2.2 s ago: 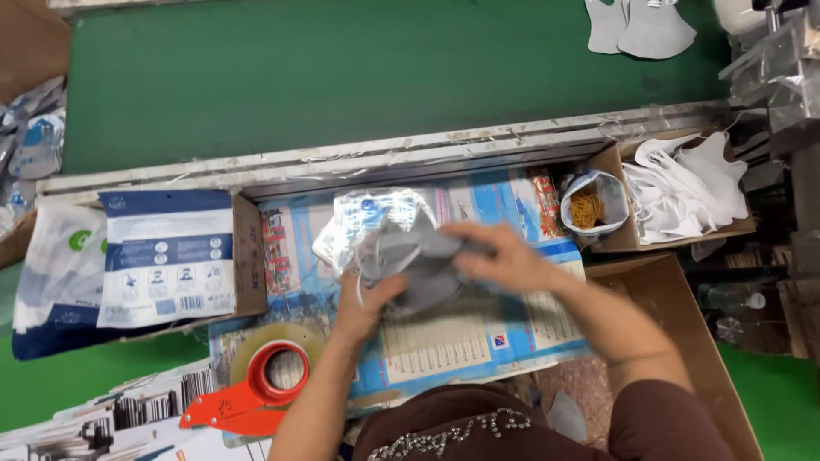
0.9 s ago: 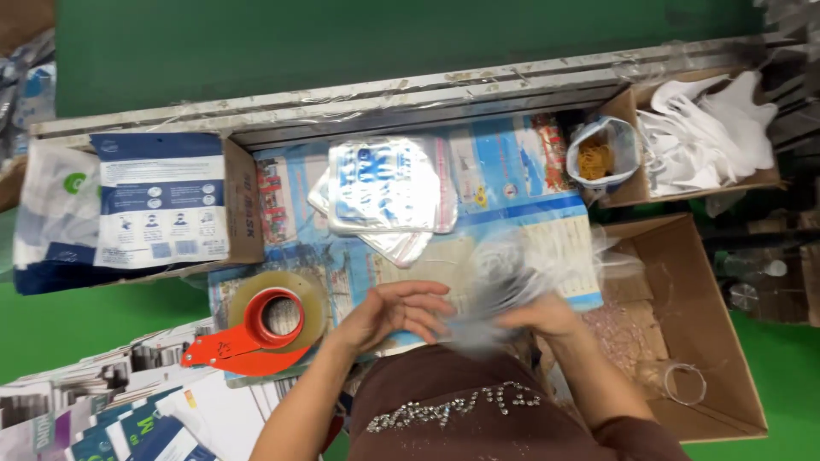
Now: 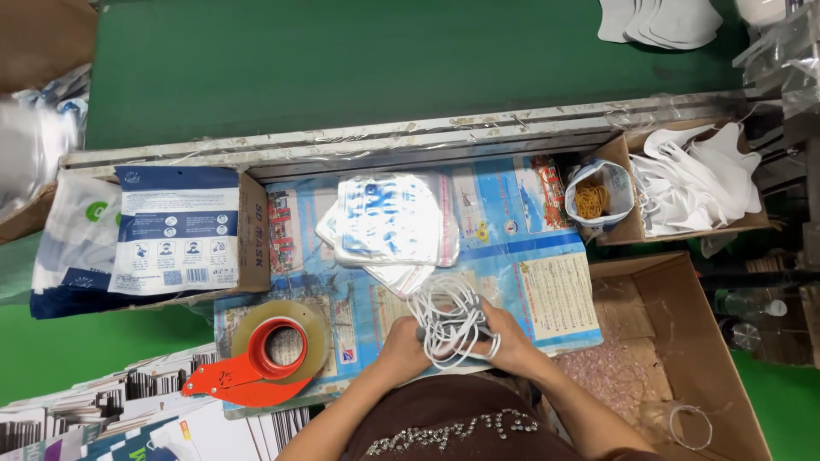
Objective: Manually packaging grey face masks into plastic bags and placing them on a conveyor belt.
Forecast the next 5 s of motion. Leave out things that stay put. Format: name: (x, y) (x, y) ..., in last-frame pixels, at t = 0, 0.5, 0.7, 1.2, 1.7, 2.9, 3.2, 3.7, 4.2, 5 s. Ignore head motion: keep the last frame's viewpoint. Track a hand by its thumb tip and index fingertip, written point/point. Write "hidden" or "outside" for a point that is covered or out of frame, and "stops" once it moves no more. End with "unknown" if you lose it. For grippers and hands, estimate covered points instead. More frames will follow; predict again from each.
stack of grey face masks: (451, 330) (472, 311) (464, 331) (471, 345) (468, 361) (457, 336) (466, 354) (456, 339) (465, 329) (467, 362)
left hand: (455, 347)/(452, 331) (437, 336)/(461, 328) (454, 348)/(456, 323) (453, 346)/(465, 313) (460, 350)/(472, 329) (451, 353)/(454, 333) (448, 350)/(459, 333) (445, 343)/(452, 319) (396, 314)/(446, 324) (463, 364)/(478, 338)
right hand: (453, 349)/(456, 306) (477, 348)/(480, 294) (475, 343)/(477, 301) (464, 335)/(463, 299) (465, 346)/(458, 320) (452, 360)/(446, 309) (457, 350)/(454, 328) (453, 344)/(456, 327) (473, 340)/(469, 317) (459, 349)/(456, 314)

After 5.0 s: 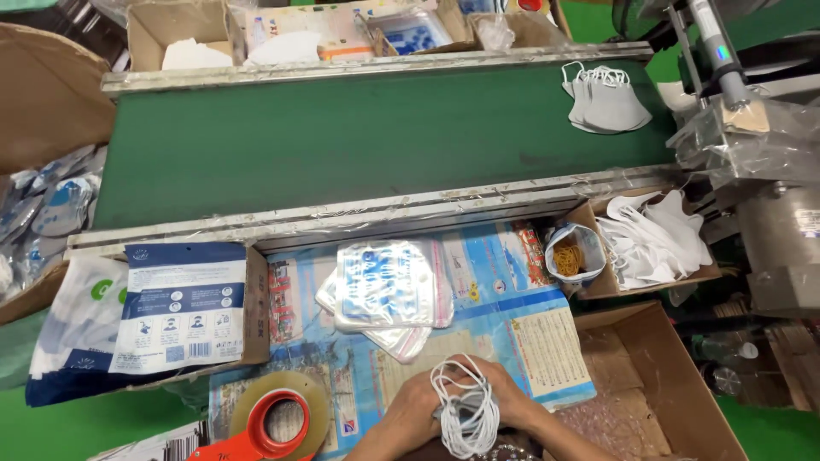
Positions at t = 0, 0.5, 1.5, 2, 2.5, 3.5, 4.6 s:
stack of grey face masks: (465, 412) (464, 416) (517, 298) (492, 315) (483, 308) (473, 305) (487, 334)
clear plastic bag with blue print: (391, 283) (391, 283) (391, 283) (391, 283) (387, 274) (390, 267) (421, 321)
left hand: (461, 413)/(473, 384) (466, 418)/(474, 397) (420, 329)/(420, 321) (415, 295)/(408, 286) (406, 287)/(404, 288) (414, 307)/(412, 299) (458, 327)/(450, 316)
right hand: (456, 401)/(449, 365) (456, 418)/(447, 383) (500, 310)/(490, 306) (475, 325)/(473, 314) (468, 321)/(468, 308) (464, 323)/(468, 297) (471, 358)/(473, 316)

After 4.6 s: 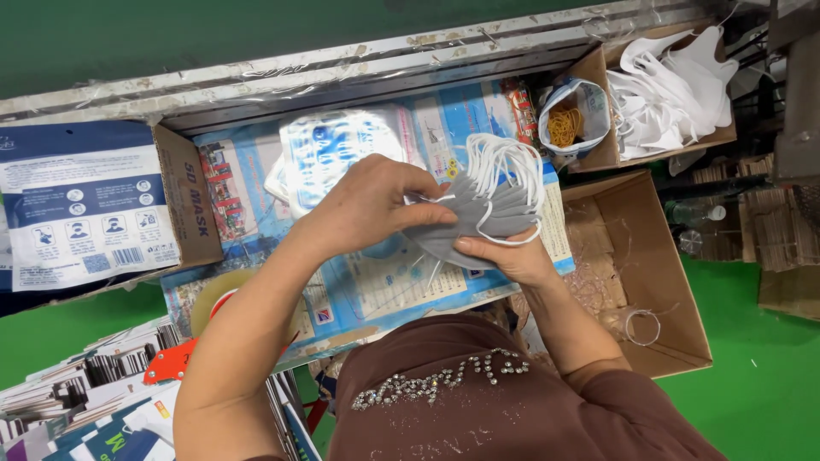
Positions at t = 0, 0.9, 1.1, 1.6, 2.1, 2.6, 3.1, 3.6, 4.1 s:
stack of grey face masks: (482, 215) (479, 199) (461, 206) (462, 224) (450, 218) (432, 227) (442, 199) (440, 228) (447, 201)
clear plastic bag with blue print: (400, 262) (464, 275) (459, 275) (447, 290) (423, 278) (416, 304) (422, 245) (431, 268) (425, 208)
left hand: (449, 220)/(438, 203) (449, 222)/(438, 181) (447, 226)/(431, 208) (436, 219)/(430, 209) (436, 231)/(429, 214) (425, 254)/(420, 217) (419, 240)/(410, 216) (439, 250)/(432, 212) (414, 224)/(405, 199)
right hand: (461, 243)/(466, 194) (466, 229)/(470, 187) (452, 240)/(448, 200) (455, 249)/(451, 213) (441, 247)/(443, 201) (427, 256)/(423, 215) (447, 236)/(443, 196) (429, 245)/(427, 211) (443, 221)/(448, 181)

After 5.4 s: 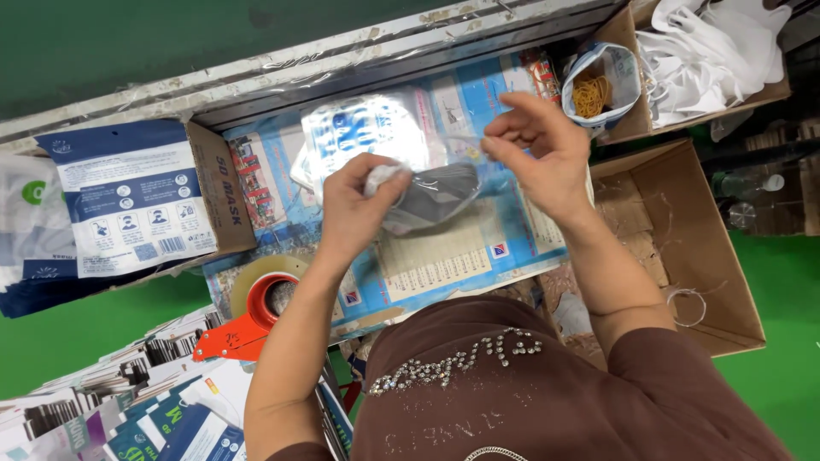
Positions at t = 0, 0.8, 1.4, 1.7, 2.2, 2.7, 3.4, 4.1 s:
stack of grey face masks: (429, 196) (443, 221) (434, 200) (434, 196) (472, 206) (443, 237) (428, 245) (435, 233)
clear plastic bag with blue print: (433, 190) (444, 206) (436, 182) (425, 173) (473, 185) (434, 217) (422, 230) (431, 220)
thin pink adhesive backing strip: hidden hidden hidden hidden hidden (397, 125) (384, 154) (606, 284)
left hand: (408, 177)/(405, 170) (405, 198)/(402, 193) (379, 180)/(380, 180) (385, 185)/(387, 183) (411, 188)/(417, 196) (404, 199)/(412, 170) (400, 197)/(381, 156) (387, 191)/(405, 165)
right hand: (481, 148)/(488, 113) (508, 104)/(499, 127) (530, 100)/(524, 102) (517, 120)/(509, 87) (530, 120)/(532, 116) (399, 119)/(397, 107) (387, 163)/(380, 148) (617, 264)/(626, 259)

